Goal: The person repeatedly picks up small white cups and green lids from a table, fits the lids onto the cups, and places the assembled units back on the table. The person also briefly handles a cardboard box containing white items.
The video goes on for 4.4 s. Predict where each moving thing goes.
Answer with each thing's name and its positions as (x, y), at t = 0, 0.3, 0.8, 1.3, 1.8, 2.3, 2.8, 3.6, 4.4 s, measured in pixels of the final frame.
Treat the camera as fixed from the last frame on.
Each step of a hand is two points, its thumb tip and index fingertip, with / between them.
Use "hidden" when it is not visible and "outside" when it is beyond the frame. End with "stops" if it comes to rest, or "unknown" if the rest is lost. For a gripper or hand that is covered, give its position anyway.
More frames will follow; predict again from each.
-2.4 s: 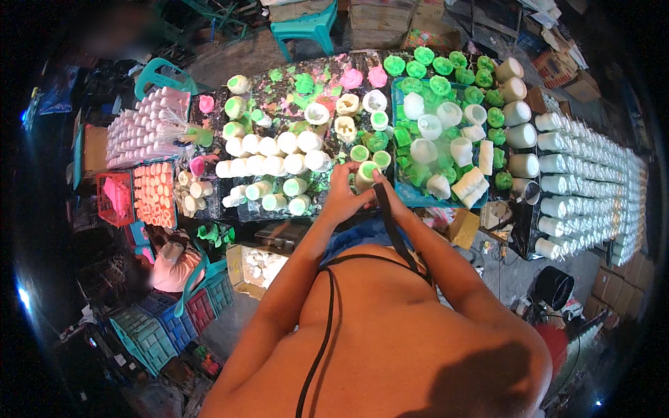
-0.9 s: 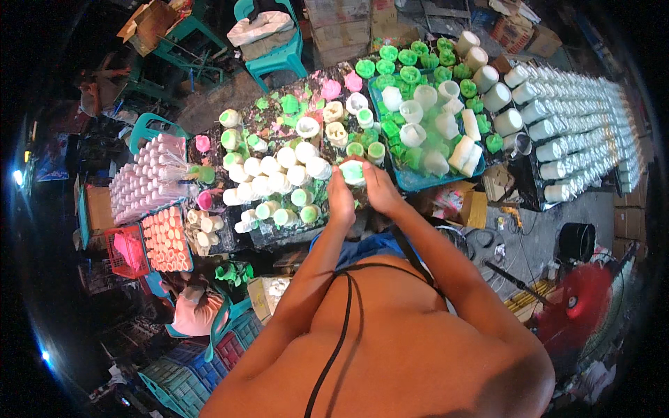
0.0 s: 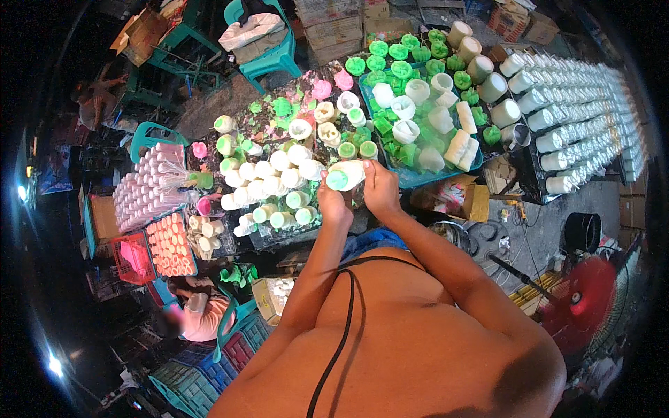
white flexible cup-shaped mold: (349, 173) (350, 176) (350, 177) (349, 173) (350, 158) (342, 141) (337, 144) (337, 146) (342, 149)
white candle with green base: (338, 181) (336, 192) (338, 201) (340, 187) (335, 152) (333, 137) (333, 157) (328, 159) (343, 175)
left hand: (324, 170)/(343, 161) (328, 168)/(343, 160) (333, 169)/(344, 164) (337, 164)/(345, 160) (329, 154)/(346, 142) (321, 143)/(337, 128) (324, 144)/(331, 129) (317, 147)/(330, 130) (317, 147)/(333, 138)
right hand: (367, 162)/(363, 165) (372, 158)/(362, 164) (371, 155)/(361, 169) (364, 152)/(360, 163) (360, 137)/(358, 143) (355, 133)/(348, 128) (351, 136)/(347, 126) (352, 138)/(347, 133) (363, 134)/(349, 135)

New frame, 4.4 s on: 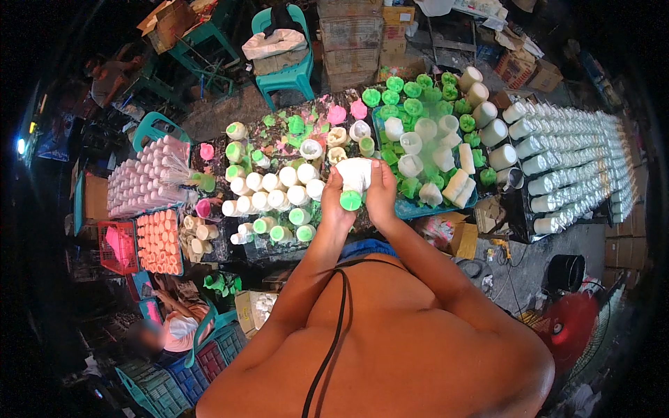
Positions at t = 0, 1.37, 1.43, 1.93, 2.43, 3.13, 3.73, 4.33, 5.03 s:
white flexible cup-shaped mold: (354, 173) (358, 187) (358, 187) (358, 188) (353, 190) (343, 188) (332, 210) (305, 218) (358, 203)
white candle with green base: (351, 199) (350, 202) (349, 202) (355, 203) (364, 217) (400, 193) (280, 146) (282, 163) (283, 158)
left hand: (331, 168)/(346, 162) (344, 182)/(353, 175) (345, 182)/(352, 175) (348, 184)/(357, 180) (334, 181)/(351, 177) (330, 181)/(331, 178) (318, 204)/(329, 199) (290, 213)/(302, 205) (354, 204)/(355, 191)
right hand: (376, 162)/(362, 162) (367, 159)/(357, 173) (366, 159)/(356, 173) (361, 162)/(355, 175) (368, 174)/(366, 191) (396, 177)/(390, 181) (290, 151)/(290, 141) (288, 166)/(281, 157) (360, 206)/(355, 200)

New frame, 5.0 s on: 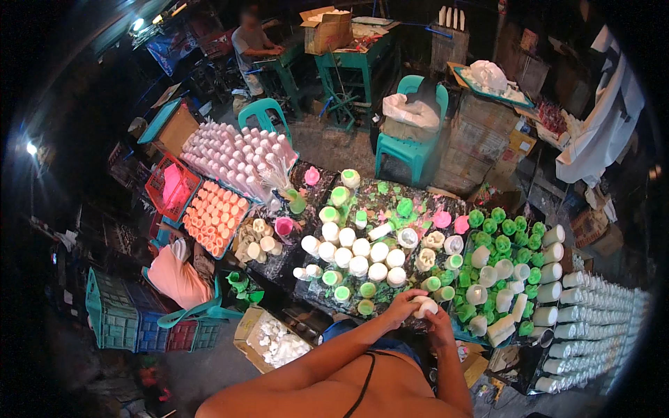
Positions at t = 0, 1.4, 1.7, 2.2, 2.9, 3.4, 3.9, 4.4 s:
white flexible cup-shaped mold: (424, 306) (414, 315) (410, 314) (416, 315) (411, 318) (412, 309) (405, 302) (408, 297)
left hand: (420, 305)/(427, 295) (414, 315)/(414, 307) (408, 316)/(407, 306) (418, 321)/(416, 314) (410, 320)/(405, 313) (406, 310)/(402, 302) (397, 305)/(399, 293) (401, 317)/(404, 303)
right hand: (427, 312)/(424, 303) (413, 321)/(415, 318) (406, 319)/(414, 321) (417, 318)/(423, 320) (413, 320)/(422, 317) (409, 312)/(418, 309) (427, 313)/(444, 298) (442, 300)/(457, 289)

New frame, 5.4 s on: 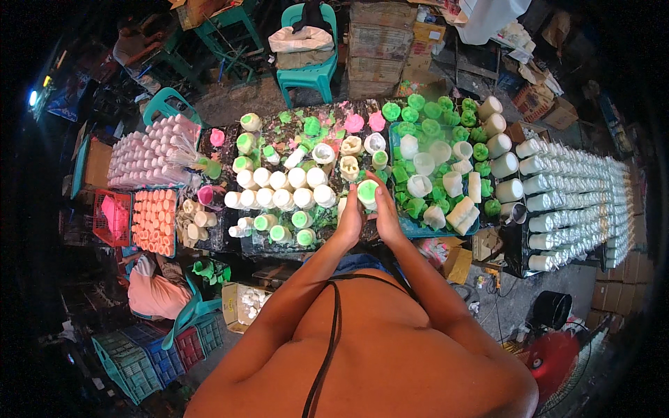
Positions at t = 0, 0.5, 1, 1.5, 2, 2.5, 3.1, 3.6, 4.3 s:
white candle with green base: (368, 191) (363, 187) (362, 189) (362, 190) (365, 192) (369, 195) (379, 201) stops
left hand: (352, 185)/(370, 181) (348, 182)/(364, 179) (346, 184)/(359, 183) (347, 187)/(358, 180) (347, 188)/(358, 189) (347, 184)/(363, 189) (354, 188)/(362, 190) (360, 193)/(372, 199) (355, 197)/(364, 198)
right hand: (379, 187)/(368, 175) (375, 186)/(362, 172) (374, 184)/(359, 171) (374, 184)/(357, 173) (380, 185)/(364, 176) (383, 193)/(374, 196) (394, 193)/(381, 195) (397, 193)/(387, 198) (384, 187)/(374, 195)

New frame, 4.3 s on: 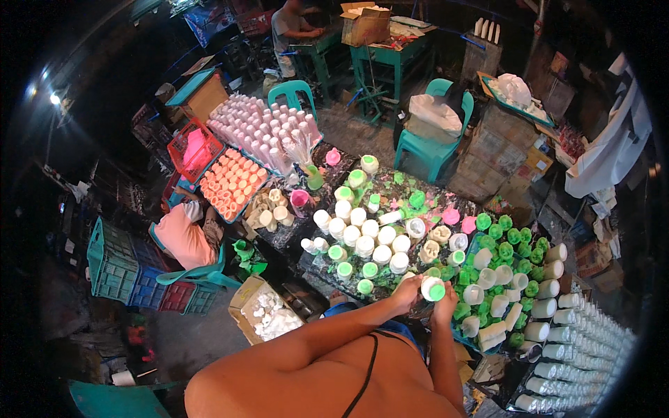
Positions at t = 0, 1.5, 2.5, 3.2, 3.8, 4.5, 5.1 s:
white flexible cup-shaped mold: (430, 286) (439, 276) (433, 279) (441, 275) (435, 279) (418, 287) (427, 282)
white candle with green base: (436, 292) (443, 274) (434, 272) (447, 275) (436, 296) (404, 294) (410, 281)
left hand: (421, 277)/(427, 282) (432, 266)/(443, 262) (427, 264)/(439, 266) (435, 265)/(444, 260) (424, 265)/(432, 269) (413, 274)/(423, 276) (415, 261)/(431, 271)
right hand: (448, 281)/(436, 283) (453, 276)/(441, 271) (454, 273)/(444, 264) (457, 276)/(451, 271) (455, 277)/(442, 277) (438, 273)/(424, 280) (447, 276)/(442, 281)

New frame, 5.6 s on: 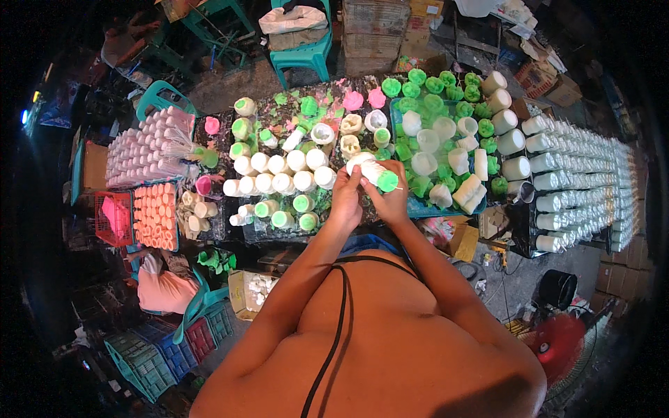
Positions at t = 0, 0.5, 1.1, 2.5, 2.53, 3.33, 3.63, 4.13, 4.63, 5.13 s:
white flexible cup-shaped mold: (361, 166) (369, 169) (348, 173) (361, 192) (360, 193) (361, 203) (366, 201) (379, 198) (374, 200) (370, 196)
white candle with green base: (380, 177) (399, 154) (417, 171) (383, 182) stops
left hand: (355, 166)/(358, 165) (358, 163)/(363, 165) (337, 168)/(345, 166) (350, 195)/(349, 184) (350, 195)/(349, 184) (368, 197)/(370, 181) (369, 199)/(371, 181) (379, 208)/(382, 187) (371, 205)/(365, 198) (370, 205)/(362, 204)
right hand: (366, 181)/(379, 164) (389, 162)/(387, 157) (413, 184)/(415, 185) (362, 203)/(368, 200) (362, 202)/(369, 199) (370, 213)/(372, 202) (364, 213)/(369, 200) (382, 199)/(389, 194) (376, 206)/(385, 196) (374, 204)/(382, 193)

